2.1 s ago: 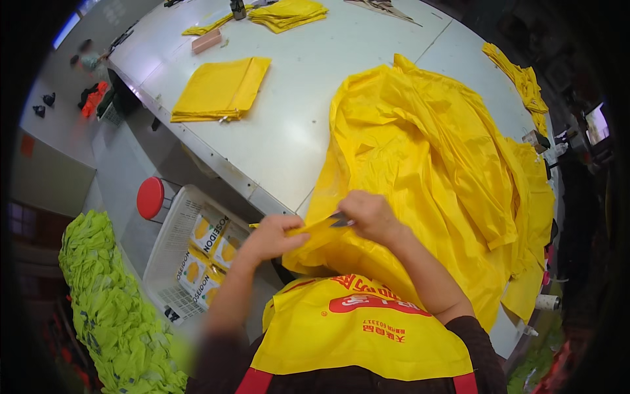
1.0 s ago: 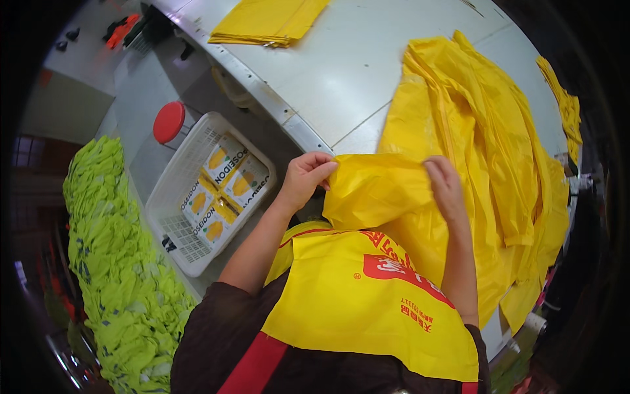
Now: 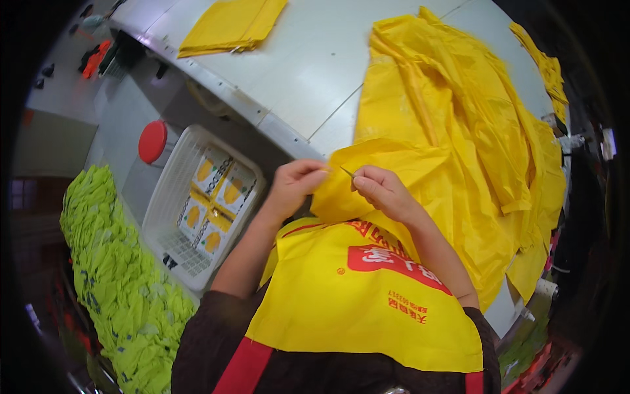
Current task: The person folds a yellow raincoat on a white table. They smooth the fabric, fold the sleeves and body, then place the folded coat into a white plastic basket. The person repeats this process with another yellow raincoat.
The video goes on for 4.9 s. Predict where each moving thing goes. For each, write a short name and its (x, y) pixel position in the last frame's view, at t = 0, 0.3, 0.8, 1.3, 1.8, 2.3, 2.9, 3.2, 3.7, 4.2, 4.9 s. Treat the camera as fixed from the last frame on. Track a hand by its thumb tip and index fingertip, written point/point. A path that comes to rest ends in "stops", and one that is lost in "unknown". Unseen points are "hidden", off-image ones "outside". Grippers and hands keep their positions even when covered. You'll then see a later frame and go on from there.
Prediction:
yellow raincoat: (448, 143) (436, 143) (443, 139) (435, 140) (385, 96) (410, 96) (405, 97) (398, 84) (382, 80) (408, 83) (422, 89)
small thread snips: (349, 174) hidden hidden hidden hidden hidden hidden (441, 169) (441, 173) (473, 152) (446, 189)
left hand: (322, 173)/(326, 169) (203, 173)/(203, 174) (353, 163)/(345, 135) (344, 179)/(335, 171) (279, 55)/(269, 55) (389, 203)/(397, 164) (391, 194)/(393, 164) (433, 198)/(428, 146) (367, 127)/(378, 117) (381, 147)/(387, 126) (435, 152)/(422, 119)
right hand: (357, 183)/(356, 190) (444, 195)/(440, 190) (472, 159)/(472, 161) (506, 253)/(507, 256) (433, 194)/(435, 196) (511, 230)/(517, 231) (515, 220)/(517, 219) (435, 168)/(439, 162) (422, 158)/(437, 148) (460, 153)/(456, 154) (444, 196)/(454, 181)

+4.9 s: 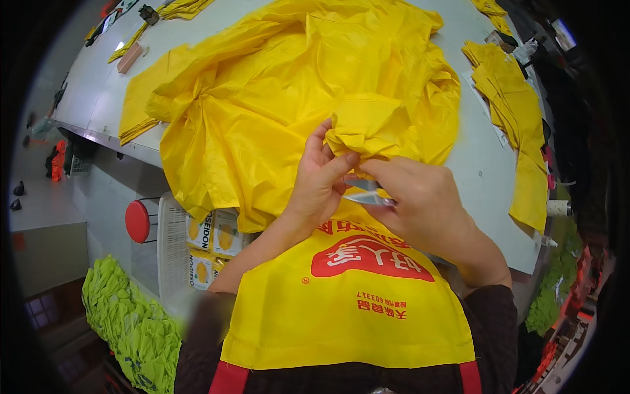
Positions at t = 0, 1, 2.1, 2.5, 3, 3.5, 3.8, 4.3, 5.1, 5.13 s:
yellow raincoat: (305, 98) (305, 105) (317, 108) (318, 107) (320, 100) (317, 103) (330, 105) (327, 103) (348, 95) (351, 92)
small thread snips: (371, 193) (407, 184) (398, 179) (418, 169) (413, 132) (397, 158) (416, 160) (405, 144) hidden hidden
left hand: (353, 154)/(335, 119) (372, 164)/(348, 115) (378, 169)/(356, 121) (368, 165)/(350, 124) (337, 172)/(352, 163) (361, 154)/(369, 135) (361, 149)/(367, 156) (356, 155)/(359, 163) (329, 186)/(331, 167) (320, 171)/(322, 155)
right hand: (374, 200)/(376, 182) (413, 203)/(421, 186) (405, 195)/(420, 190) (422, 182)/(433, 186) (383, 144)/(388, 133) (374, 177)/(377, 170) (387, 162)/(389, 159) (387, 159)/(382, 169) (379, 155)/(388, 154) (363, 163)/(372, 159)

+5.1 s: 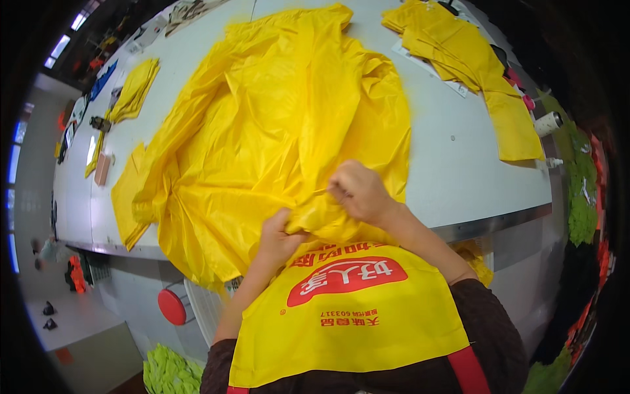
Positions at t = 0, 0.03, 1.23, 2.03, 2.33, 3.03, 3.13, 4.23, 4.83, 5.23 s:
yellow raincoat: (281, 143) (282, 138) (285, 124) (248, 181) (247, 177) (244, 182) (242, 181) (242, 153) (254, 155) (247, 164)
left hand: (304, 228)/(298, 212) (291, 219)/(285, 205) (265, 193)/(255, 187) (144, 181)/(143, 178) (288, 144)/(289, 132) (426, 295)/(407, 259) (392, 222)/(354, 188) (209, 248)/(217, 250) (256, 251)/(256, 253) (294, 161)/(290, 145)
right hand: (327, 187)/(336, 182) (316, 202)/(324, 194) (347, 187)/(350, 176) (441, 139)/(444, 135) (482, 141)/(489, 132) (360, 133)/(350, 136) (353, 137)/(344, 139) (326, 102)/(329, 108) (415, 110)/(403, 112) (394, 222)/(389, 216)

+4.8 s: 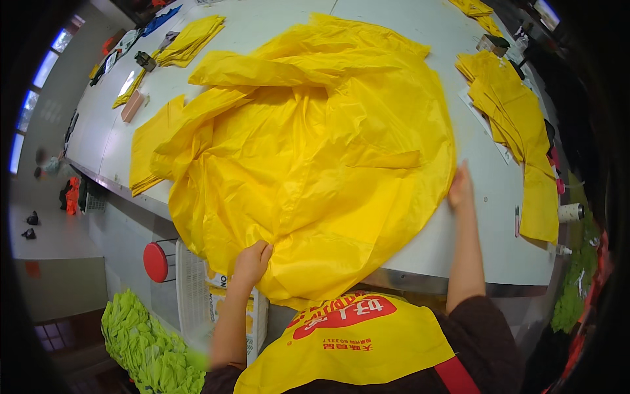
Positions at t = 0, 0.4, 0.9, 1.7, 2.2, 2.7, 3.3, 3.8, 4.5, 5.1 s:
yellow raincoat: (310, 158) (302, 166) (336, 160) (355, 148) (345, 145) (344, 142) (345, 146) (350, 154) (331, 157) (328, 157)
small thread snips: (517, 221) (517, 221) (517, 221) (517, 221) (517, 221) (517, 221) (517, 221) (517, 216) (504, 204) (365, 169)
left hand: (266, 246)/(265, 247) (335, 171)/(337, 154) (338, 166)/(347, 152) (333, 162)/(336, 153) (332, 161)/(334, 154) (341, 168)/(336, 158) (339, 166)/(335, 165) (344, 163)/(341, 159) (341, 164)/(338, 162) (334, 163)/(331, 165)
right hand: (461, 160)/(448, 158) (408, 260)/(404, 253) (406, 177)/(408, 153) (411, 178)/(412, 178) (411, 165)/(414, 163) (412, 170)/(416, 169) (412, 159)/(416, 163) (515, 224)/(521, 219) (503, 207)/(504, 213) (371, 178)/(370, 168)

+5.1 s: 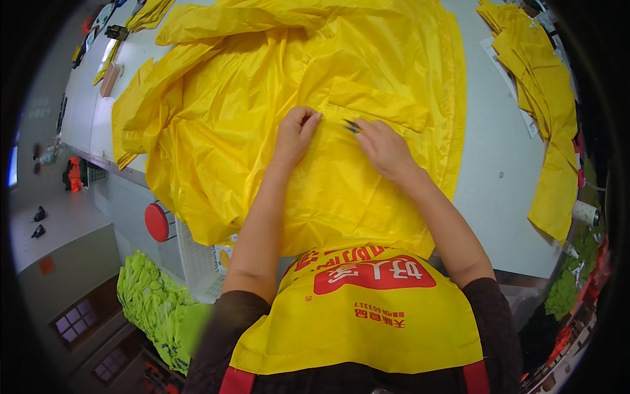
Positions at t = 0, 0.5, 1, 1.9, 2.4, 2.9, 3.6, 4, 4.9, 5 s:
yellow raincoat: (305, 113) (304, 111) (306, 114) (316, 110) (327, 112) (312, 98) (248, 182) (206, 290) (121, 183) (173, 99)
small thread snips: (353, 127) (339, 115) (402, 123) (439, 142) (509, 153) (533, 186) stops
left hand: (318, 117)/(315, 118) (319, 116)/(315, 121) (291, 93)/(297, 91) (316, 106)/(314, 105) (307, 109)/(307, 111) (343, 117)/(340, 113) (258, 298)/(262, 277) (164, 365)/(159, 363) unknown
right hand: (362, 137)/(362, 123) (345, 125)/(353, 119) (404, 132)/(405, 126) (432, 149)/(433, 142) (502, 157)/(507, 155) (415, 114)/(435, 99) (260, 228)/(255, 211) (236, 251)/(233, 235) unknown

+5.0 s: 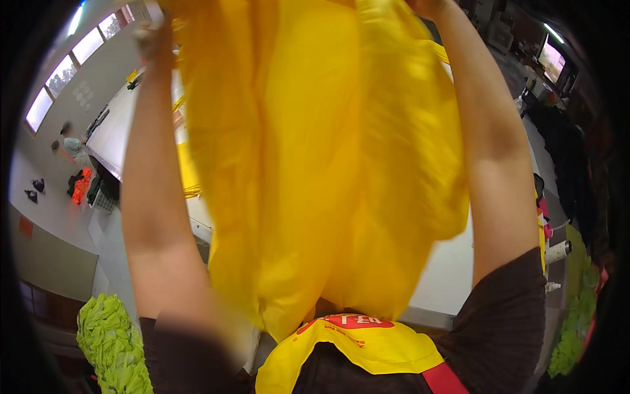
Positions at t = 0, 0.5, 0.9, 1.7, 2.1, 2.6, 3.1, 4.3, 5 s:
yellow raincoat: (315, 158) (334, 189) (338, 207) (350, 214) (357, 204) (353, 204) (347, 199) (333, 204) (336, 201)
left hand: (179, 25)/(172, 34) (290, 241)/(274, 223) (288, 226)/(272, 210) (344, 240)/(343, 228) (368, 247)/(375, 230) (381, 196)/(381, 200) (366, 188)/(362, 184) (357, 239)/(354, 243) (297, 226)/(295, 224)
right hand: outside (364, 281)/(388, 262) (470, 255)/(476, 253) (420, 309)/(430, 308) (403, 237)/(404, 230) (398, 230)/(387, 234) (366, 242)/(371, 229) (356, 251)/(353, 256) (444, 205)/(438, 201)

